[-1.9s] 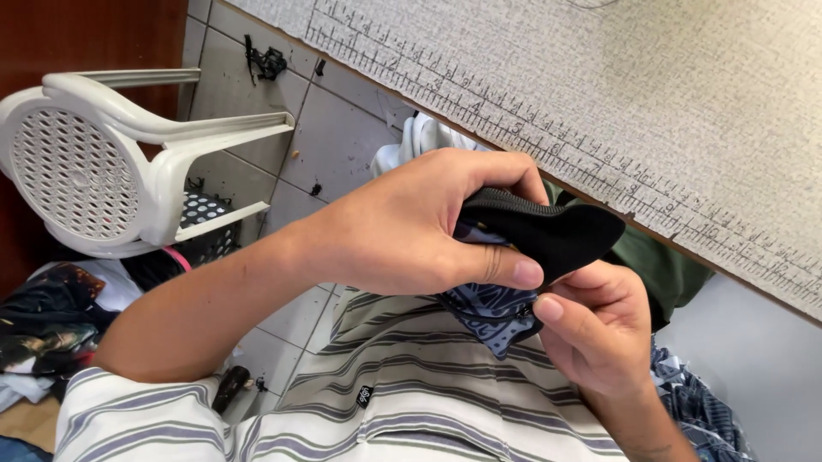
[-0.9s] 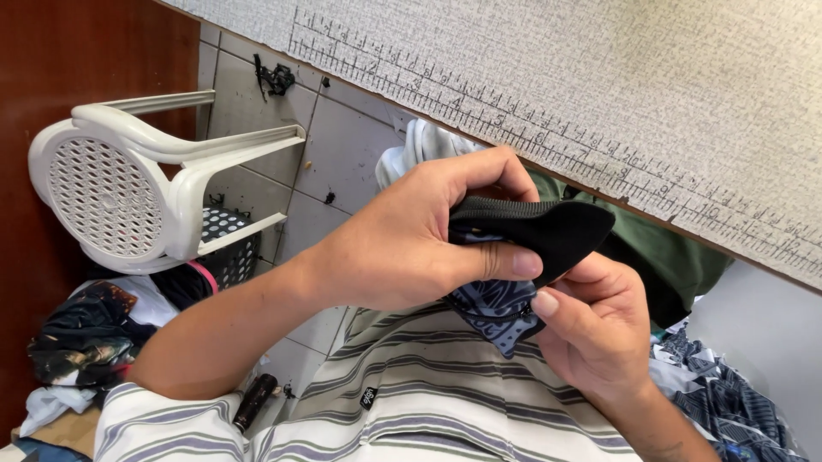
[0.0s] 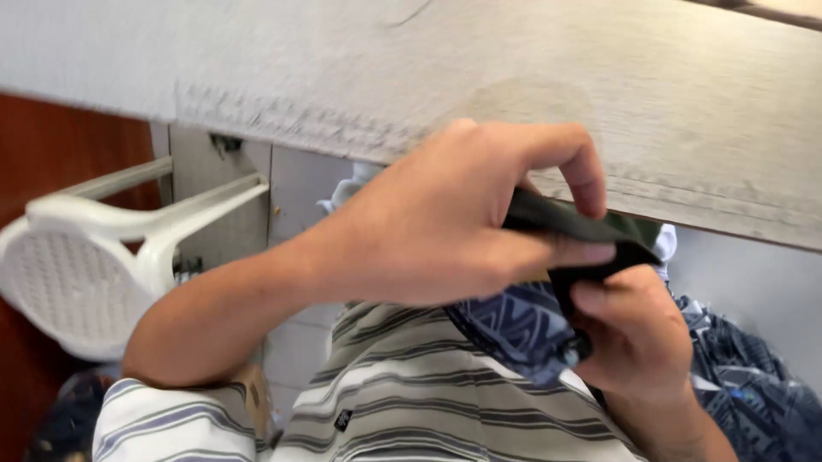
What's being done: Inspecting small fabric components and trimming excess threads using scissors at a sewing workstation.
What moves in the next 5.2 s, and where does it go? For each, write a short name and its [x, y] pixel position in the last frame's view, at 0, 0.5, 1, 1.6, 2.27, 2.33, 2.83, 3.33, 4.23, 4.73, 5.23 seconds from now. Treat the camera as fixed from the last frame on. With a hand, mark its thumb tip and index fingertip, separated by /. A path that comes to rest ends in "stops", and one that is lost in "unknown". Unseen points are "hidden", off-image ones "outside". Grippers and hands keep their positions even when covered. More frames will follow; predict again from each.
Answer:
blue patterned garment with black collar: [533, 302] [503, 308] [500, 312] [511, 300] [497, 278] [501, 278] [513, 281] outside [792, 278] [763, 280] [802, 202]
left hand: [584, 251]/[583, 227] [622, 283]/[597, 245] [602, 289]/[590, 237] [530, 318]/[537, 244] [504, 292]/[497, 237] [509, 292]/[504, 235] [520, 271]/[555, 247] unknown
right hand: [576, 297]/[554, 301] [566, 353]/[557, 240] [540, 396]/[537, 323] [530, 298]/[567, 331] [522, 314]/[517, 314] [522, 315]/[522, 313] [509, 321]/[517, 298] outside outside/[804, 287] outside/[794, 284] [768, 241]/[748, 211]

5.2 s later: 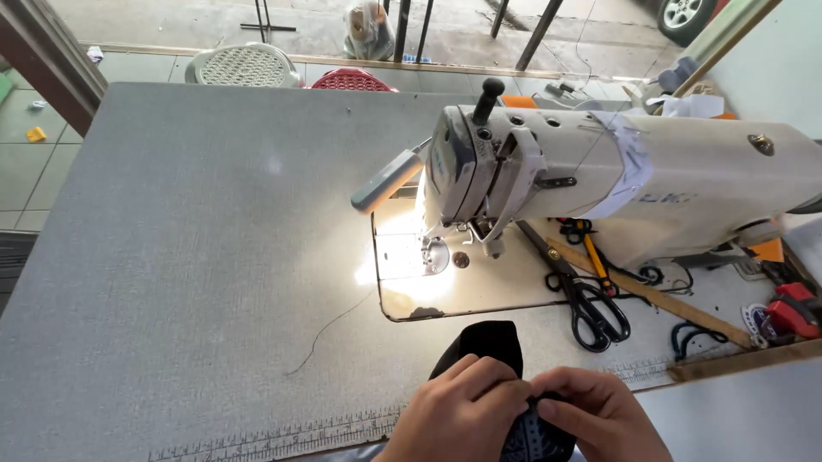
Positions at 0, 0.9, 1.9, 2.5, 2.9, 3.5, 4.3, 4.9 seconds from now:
blue patterned garment with black collar: [514, 379] [490, 404] outside outside outside outside outside outside
left hand: [520, 395]/[525, 397] [531, 430]/[515, 452] outside outside outside/[441, 457] outside outside outside
right hand: [540, 403]/[524, 390] [568, 389]/[557, 385] outside outside outside/[464, 458] outside outside outside

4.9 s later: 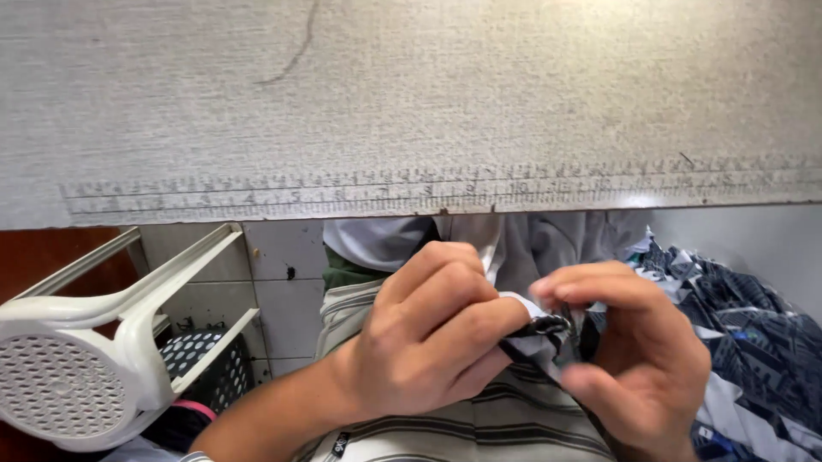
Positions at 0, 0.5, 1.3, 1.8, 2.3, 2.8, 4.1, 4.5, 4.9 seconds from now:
blue patterned garment with black collar: [529, 327] [543, 282] [534, 281] [579, 316] [553, 337] [545, 315] [564, 325] [564, 312] [596, 294]
left hand: [509, 325]/[524, 307] [465, 277]/[487, 290] [481, 342]/[529, 363] [558, 361]/[549, 331] [535, 283]/[554, 265] [500, 281]/[513, 260] [577, 267]/[568, 266] [556, 242]/[540, 248] [584, 306]/[572, 259]
right hand: [569, 374]/[567, 295] [633, 359]/[625, 359] [564, 367]/[546, 358] [617, 335]/[619, 321] [608, 316]/[587, 309] [611, 281]/[587, 292] [541, 297]/[555, 288] [540, 290]/[548, 285] [660, 306]/[634, 293]

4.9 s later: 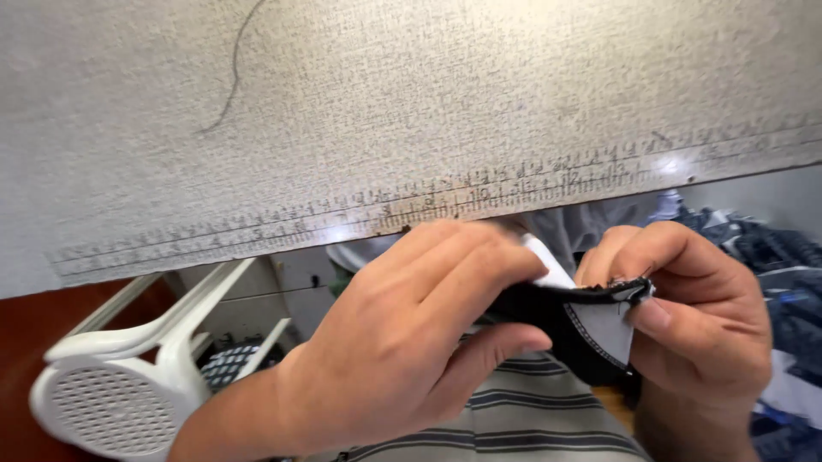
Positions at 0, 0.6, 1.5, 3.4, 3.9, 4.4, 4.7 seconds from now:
blue patterned garment with black collar: [572, 308] [540, 289] [542, 299] [277, 277] [144, 312] [79, 131] [39, 132]
large black scissors: hidden hidden hidden hidden hidden [515, 283] [455, 241]
left hand: [543, 334]/[536, 276] [478, 323]/[485, 340] [514, 330]/[528, 321] [252, 274]/[264, 254] outside [129, 185]/[148, 177] [119, 182]/[156, 186]
right hand: [647, 311]/[622, 296] [626, 391]/[641, 375] [625, 342]/[638, 327] unknown

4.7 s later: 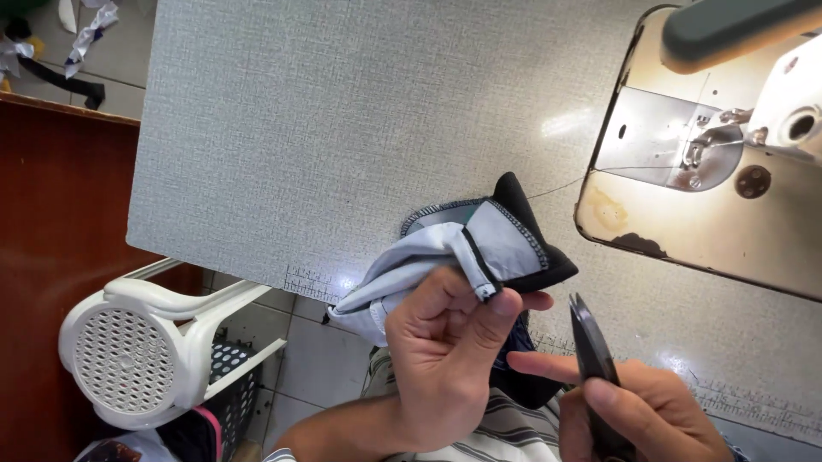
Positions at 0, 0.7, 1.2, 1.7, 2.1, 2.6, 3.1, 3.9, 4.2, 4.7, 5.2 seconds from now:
blue patterned garment with black collar: [469, 254] [484, 248] [476, 238] [476, 245] [478, 248] [492, 242] [507, 246] [539, 295] [558, 302] [573, 310] [569, 370]
large black scissors: [598, 379] [587, 374] [588, 377] [588, 381] [591, 382] [598, 366] [596, 371] [662, 385] [656, 360] [666, 362] [691, 389]
left hand: [510, 299]/[508, 300] [495, 299]/[439, 291] [523, 300]/[493, 260] [527, 305]/[489, 262] [533, 305]/[489, 268] [550, 302]/[510, 271] [557, 309]/[518, 275] [562, 336]/[533, 286] [578, 343]/[571, 269] [593, 357]/[576, 257] [587, 316]/[574, 312]
right hand: [595, 385]/[519, 351] [583, 377]/[500, 379] [583, 383]/[505, 382] [581, 382]/[505, 379] [584, 382]/[506, 383] [585, 371]/[515, 346] [584, 372]/[529, 330] [675, 357]/[593, 362] [597, 342]/[579, 323] [609, 345]/[585, 336] [611, 392]/[607, 377]

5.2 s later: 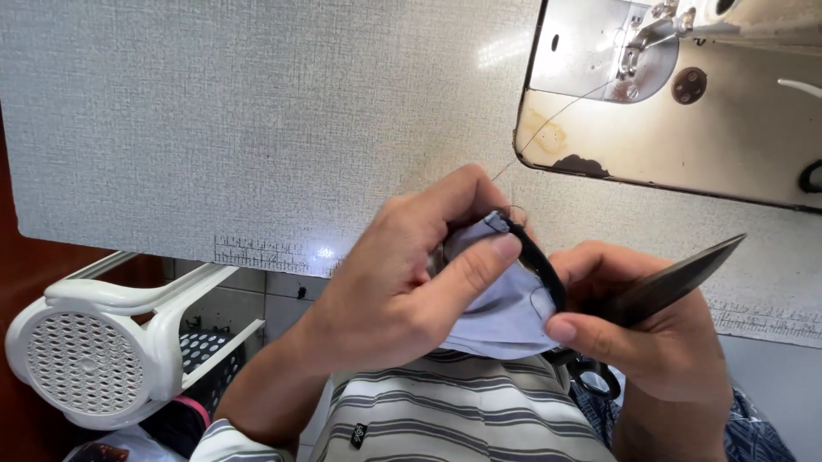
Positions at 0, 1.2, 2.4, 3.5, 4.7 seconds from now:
blue patterned garment with black collar: [507, 305] [507, 307] [521, 302] [512, 302] [526, 347]
large black scissors: [629, 305] [637, 301] [604, 386] [590, 359] [643, 352]
left hand: [514, 245]/[503, 243] [537, 307]/[520, 263] [558, 311]/[542, 257] [552, 303]/[557, 286] [542, 334]/[557, 319]
right hand: [553, 321]/[550, 307] [582, 293]/[562, 286] [580, 384]/[544, 424] [572, 350]/[571, 317] [558, 334]/[574, 329]

